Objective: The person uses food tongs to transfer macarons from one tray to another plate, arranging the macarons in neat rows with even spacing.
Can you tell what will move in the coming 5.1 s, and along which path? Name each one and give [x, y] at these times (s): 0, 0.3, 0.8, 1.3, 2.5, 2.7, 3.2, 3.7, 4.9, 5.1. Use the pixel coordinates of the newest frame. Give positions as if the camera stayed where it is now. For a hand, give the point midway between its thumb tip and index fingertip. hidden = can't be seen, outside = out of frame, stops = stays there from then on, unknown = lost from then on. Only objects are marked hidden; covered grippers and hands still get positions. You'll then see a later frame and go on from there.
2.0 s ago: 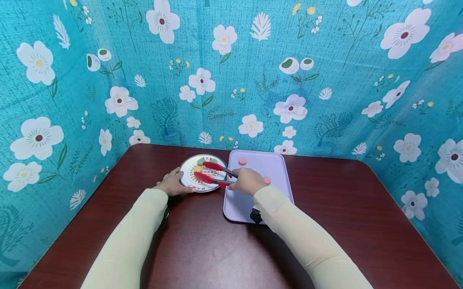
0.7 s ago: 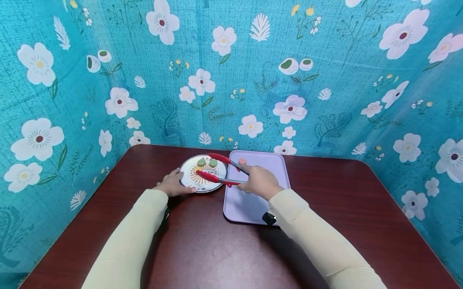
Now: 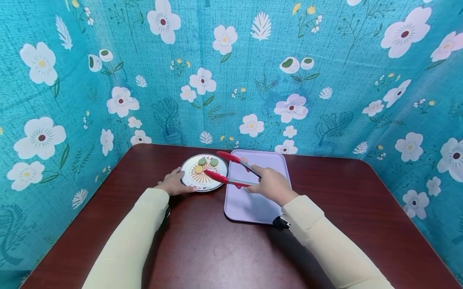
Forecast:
red-tipped metal tongs: [234, 171] [235, 172] [241, 175] [251, 177] [261, 182] [262, 184] [265, 188] [268, 191] [272, 195] [272, 195]
right hand: [252, 178] [254, 180] [260, 183] [270, 184] [281, 191] [282, 192] [285, 197] [288, 200] [292, 204] [293, 205]

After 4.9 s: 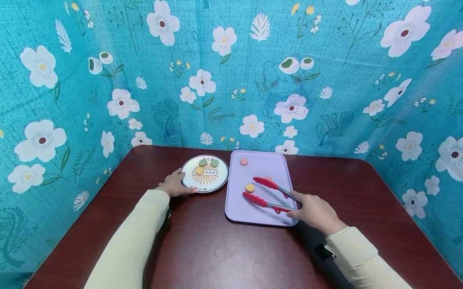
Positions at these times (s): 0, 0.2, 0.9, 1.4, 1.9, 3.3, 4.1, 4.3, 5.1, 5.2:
red-tipped metal tongs: [273, 196] [273, 196] [274, 197] [274, 197] [274, 197] [276, 195] [274, 190] [273, 189] [269, 183] [269, 183]
yellow macaron: [250, 188] [250, 188] [250, 188] [250, 188] [250, 187] [251, 183] [249, 178] [248, 176] [244, 171] [243, 170]
right hand: [293, 205] [294, 206] [294, 206] [295, 206] [295, 206] [296, 205] [294, 201] [294, 199] [289, 193] [289, 192]

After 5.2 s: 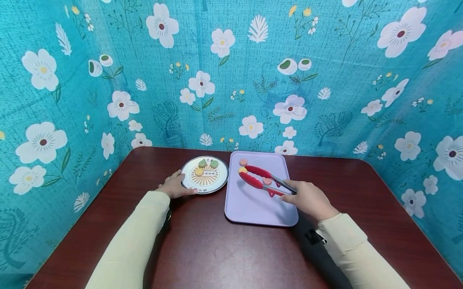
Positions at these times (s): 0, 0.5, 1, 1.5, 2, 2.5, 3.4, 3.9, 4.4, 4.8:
red-tipped metal tongs: [268, 183] [264, 177] [260, 176] [255, 175] [251, 174] [246, 174] [241, 174] [238, 175] stops
yellow macaron: [242, 170] [240, 165] [235, 164] [230, 163] [226, 164] [222, 164] [218, 166] [217, 168] stops
right hand: [288, 191] [283, 186] [279, 185] [273, 183] [268, 182] [263, 181] [257, 180] [254, 180] stops

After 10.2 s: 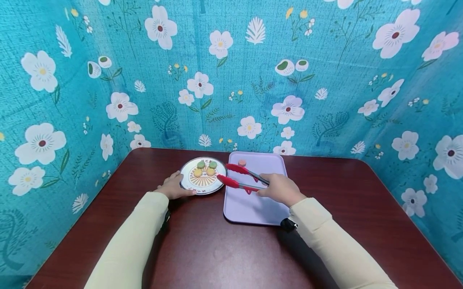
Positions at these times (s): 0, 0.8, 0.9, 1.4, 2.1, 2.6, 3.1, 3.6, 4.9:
red-tipped metal tongs: [245, 179] [251, 181] [253, 181] [259, 181] [269, 182] [274, 183] [278, 186] [281, 187] [286, 191]
right hand: [262, 186] [270, 188] [271, 188] [278, 189] [289, 191] [294, 193] [298, 196] [301, 198] [307, 202]

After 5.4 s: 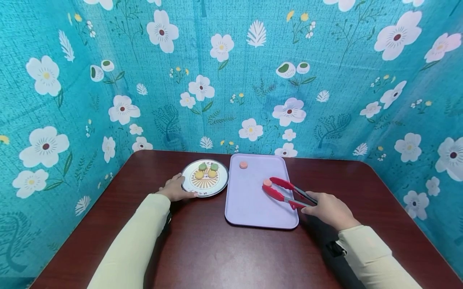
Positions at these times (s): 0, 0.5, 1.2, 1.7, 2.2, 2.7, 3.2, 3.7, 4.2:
pink macaron: [268, 182] [267, 183] [267, 183] [266, 183] [266, 183] [265, 182] [263, 179] [261, 177] [259, 175]
right hand: [310, 205] [310, 205] [310, 204] [310, 205] [310, 205] [308, 204] [306, 203] [304, 202] [301, 200]

